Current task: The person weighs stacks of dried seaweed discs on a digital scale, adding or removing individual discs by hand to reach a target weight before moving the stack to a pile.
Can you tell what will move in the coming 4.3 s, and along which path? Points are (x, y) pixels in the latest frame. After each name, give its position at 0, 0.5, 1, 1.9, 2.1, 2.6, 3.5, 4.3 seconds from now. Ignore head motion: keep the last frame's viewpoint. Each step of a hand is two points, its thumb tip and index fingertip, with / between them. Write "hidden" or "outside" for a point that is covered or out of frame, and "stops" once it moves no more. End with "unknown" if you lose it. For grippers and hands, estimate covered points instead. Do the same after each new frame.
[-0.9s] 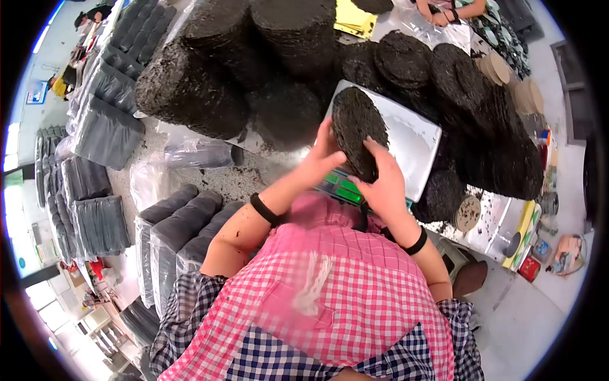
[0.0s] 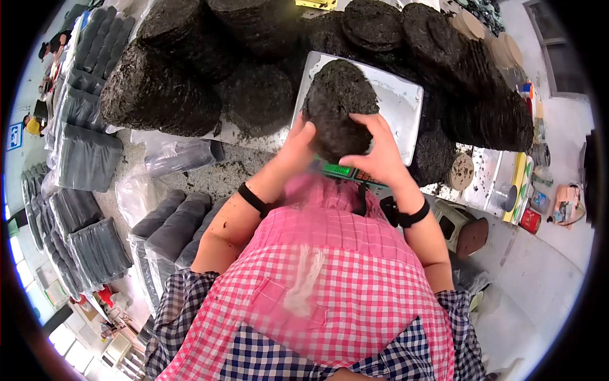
stack of dried seaweed discs: (341, 109) (344, 106) (334, 100) (383, 102) (371, 109) stops
dark bunch of seaweed discs: hidden (362, 113) (425, 107) hidden hidden hidden hidden hidden
thin dried seaweed disc: (431, 156) (431, 156) (431, 156) (431, 156) (431, 156) (433, 151) (493, 147) (384, 99)
left hand: (317, 126)/(323, 103) (332, 130)/(336, 102) (311, 121)/(319, 98) (313, 83)/(337, 92) (267, 114)/(256, 95) (261, 128)/(253, 108) (241, 110)/(233, 101) (375, 108)/(382, 86)
right hand: (344, 157)/(353, 116) (334, 156)/(372, 116) (437, 133)/(432, 116) (394, 148)/(393, 116) (383, 162)/(394, 126) (423, 163)/(433, 155) (495, 171)/(499, 163) (390, 111)/(394, 104)

